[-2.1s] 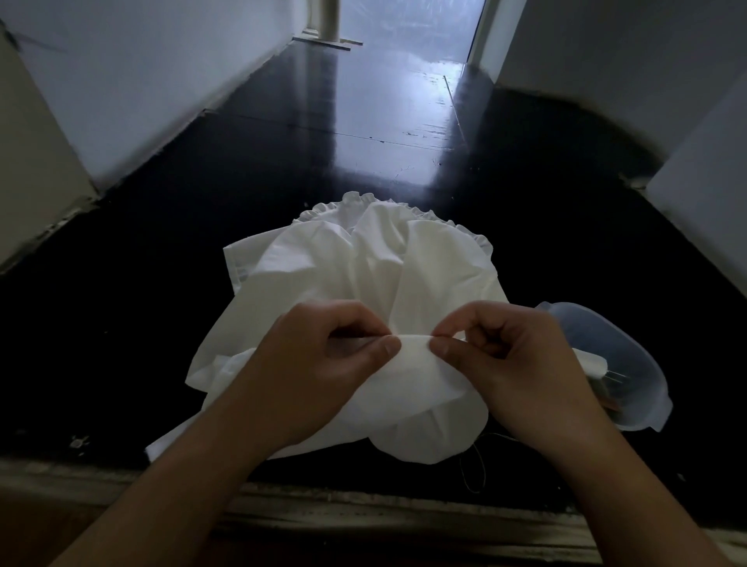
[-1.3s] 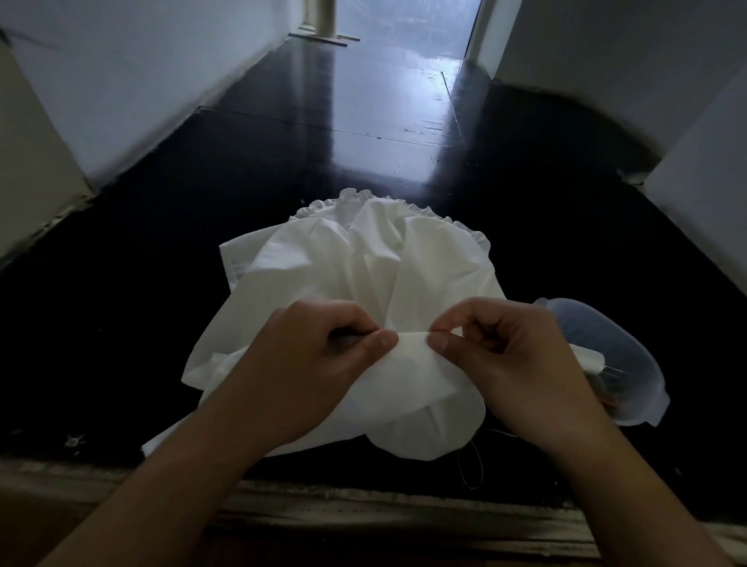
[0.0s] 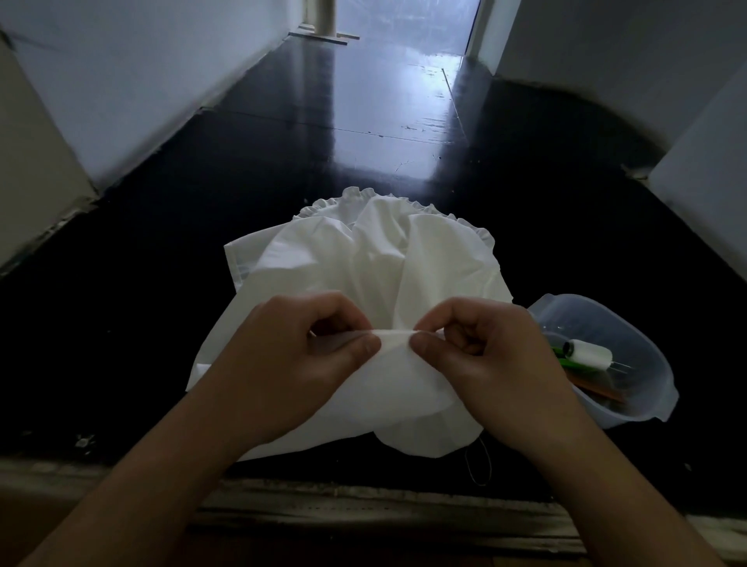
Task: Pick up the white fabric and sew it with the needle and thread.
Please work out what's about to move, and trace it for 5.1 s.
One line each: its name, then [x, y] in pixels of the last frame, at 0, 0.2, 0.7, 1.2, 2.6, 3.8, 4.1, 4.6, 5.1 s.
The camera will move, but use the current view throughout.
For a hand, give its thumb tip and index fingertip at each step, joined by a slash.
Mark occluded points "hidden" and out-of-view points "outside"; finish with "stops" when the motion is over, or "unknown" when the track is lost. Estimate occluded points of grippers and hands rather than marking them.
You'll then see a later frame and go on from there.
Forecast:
white fabric garment with lace trim: [369, 296] [369, 297] [369, 298] [368, 299] [363, 314] [365, 313] [363, 313] [366, 296] [370, 295]
left hand: [376, 339]/[370, 343] [377, 335]/[370, 346] [378, 340]/[373, 345] [366, 337]/[364, 344] [311, 309]/[308, 323] [313, 322]/[312, 332] [319, 338]/[315, 347] [446, 353]/[444, 348] [434, 341]/[439, 352]
right hand: [412, 339]/[419, 353] [416, 334]/[421, 349] [414, 338]/[419, 350] [418, 333]/[420, 347] [468, 318]/[473, 335] [449, 320]/[450, 326] [446, 326]/[448, 337] [442, 344]/[444, 357] [444, 339]/[445, 351]

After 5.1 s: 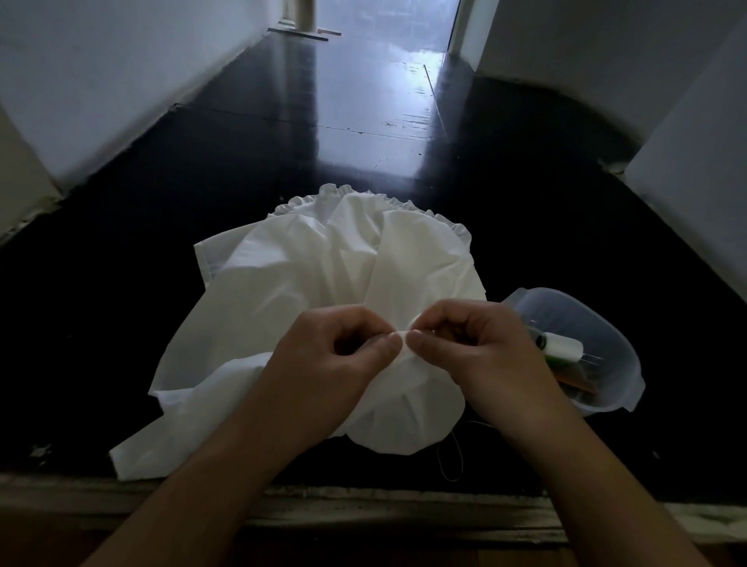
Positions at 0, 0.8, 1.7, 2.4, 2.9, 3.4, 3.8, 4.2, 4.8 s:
sewing needle with white thread: hidden [420, 330] [480, 299] [455, 317] [439, 319] [453, 310] [417, 332] [411, 336] [411, 340]
right hand: [409, 335]/[409, 347] [425, 325]/[420, 334] [450, 298]/[448, 324] [419, 330]/[423, 321] [407, 337]/[410, 348] [449, 312]/[432, 316] [425, 331]/[428, 343] [420, 331]/[422, 336] [416, 340]/[419, 351]

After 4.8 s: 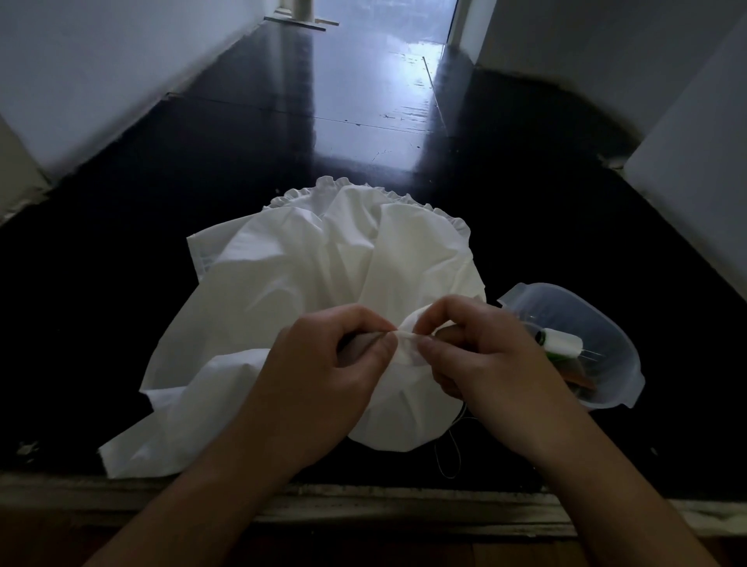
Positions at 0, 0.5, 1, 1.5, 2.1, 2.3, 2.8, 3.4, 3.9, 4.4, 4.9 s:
sewing needle with white thread: [410, 336] [408, 338] [409, 340] [410, 344] [409, 344] [413, 347] [400, 336] [390, 327] [375, 332] [369, 324] [403, 329]
left hand: [395, 336]/[402, 342] [398, 342]/[400, 351] [393, 340]/[392, 349] [391, 341]/[392, 353] [394, 341]/[397, 353] [395, 341]/[401, 351] [390, 343]/[398, 351] [381, 329]/[389, 338] [383, 328]/[397, 335] [388, 324]/[387, 333] [397, 336]/[389, 353]
right hand: [415, 336]/[418, 347] [410, 338]/[419, 345] [411, 342]/[414, 359] [417, 348]/[422, 363] [413, 354]/[411, 356] [409, 352]/[408, 352] [395, 342]/[396, 336] [417, 332]/[409, 336] [409, 332]/[401, 337] [419, 320]/[412, 301] [410, 326]/[414, 325]

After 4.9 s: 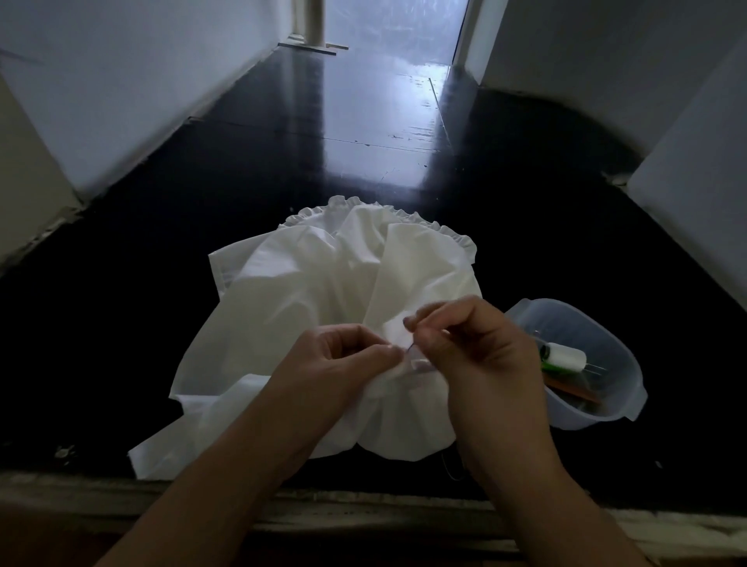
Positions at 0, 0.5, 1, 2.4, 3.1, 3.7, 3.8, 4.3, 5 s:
sewing needle with white thread: [413, 343] [497, 277] [433, 355] [419, 353] [415, 351] hidden hidden hidden hidden
left hand: [408, 350]/[400, 365] [425, 362]/[434, 369] [398, 350]/[402, 369] [397, 348]/[398, 364] [395, 346]/[397, 365] [389, 346]/[396, 364] [391, 346]/[396, 365] [390, 343]/[393, 367] [391, 346]/[398, 357]
right hand: [419, 339]/[424, 339] [478, 293]/[480, 308] [415, 367]/[422, 367] [392, 364]/[398, 371] [392, 359]/[393, 365] [460, 343]/[457, 332] [444, 347]/[436, 315] [442, 351]/[445, 366] [394, 351]/[403, 371]

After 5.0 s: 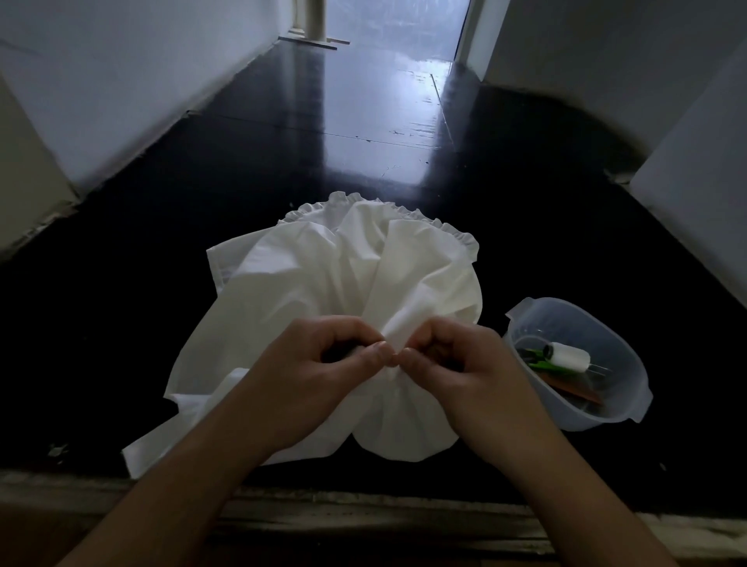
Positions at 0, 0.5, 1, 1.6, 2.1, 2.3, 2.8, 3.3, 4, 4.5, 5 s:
sewing needle with white thread: hidden [434, 332] [396, 351] [400, 354] [398, 358] [396, 359] [393, 360] [394, 357] [394, 361] [394, 365] [388, 360]
left hand: [393, 345]/[400, 356] [366, 352]/[381, 335] [369, 348]/[379, 330] [371, 355]/[383, 337] [373, 359]/[387, 342] [371, 359]/[381, 338] [378, 363]/[381, 339] [378, 366]/[380, 342] [375, 363]/[376, 342] [378, 365]/[373, 345] [382, 364]/[380, 339]
right hand: [395, 351]/[405, 371] [426, 331]/[428, 340] [404, 354]/[409, 370] [409, 354]/[411, 362] [403, 360]/[404, 373] [406, 361]/[405, 373] [404, 366]/[404, 376] [394, 359]/[388, 363] [400, 366]/[405, 377] [401, 373]/[404, 379] [391, 370]/[384, 355]

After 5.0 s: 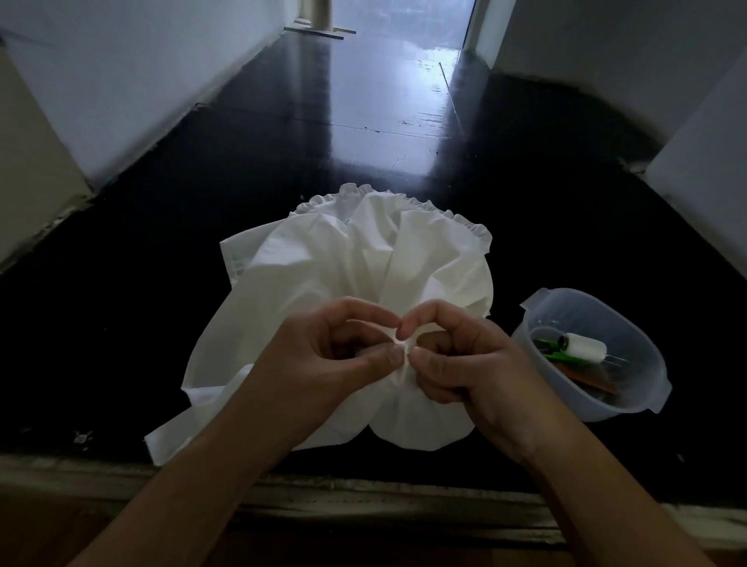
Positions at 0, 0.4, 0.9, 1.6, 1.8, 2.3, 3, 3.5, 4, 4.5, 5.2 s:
white fabric garment with lace trim: [349, 288] [350, 287] [348, 287] [351, 293] [350, 292] [352, 293] [356, 304] [351, 301] [351, 303] [349, 294] [348, 295]
sewing needle with white thread: [406, 350] [409, 342] [406, 342] [392, 338] [389, 337] [432, 323] [458, 329] [494, 330] hidden hidden hidden
left hand: [401, 353]/[399, 328] [402, 352]/[403, 327] [390, 340]/[391, 316] [401, 352]/[404, 336] [399, 350]/[401, 333] [406, 355]/[407, 339] [417, 364]/[418, 378] [388, 358]/[384, 371] [394, 362]/[397, 377] [394, 355]/[393, 366] [392, 353]/[391, 365]
right hand: [410, 359]/[401, 345] [424, 341]/[414, 336] [426, 356]/[428, 348] [414, 355]/[422, 337] [410, 340]/[408, 322] [424, 329]/[429, 327] [456, 334]/[448, 341] [484, 346]/[488, 350] [393, 371]/[405, 381] [409, 361]/[413, 374] [394, 359]/[406, 371]

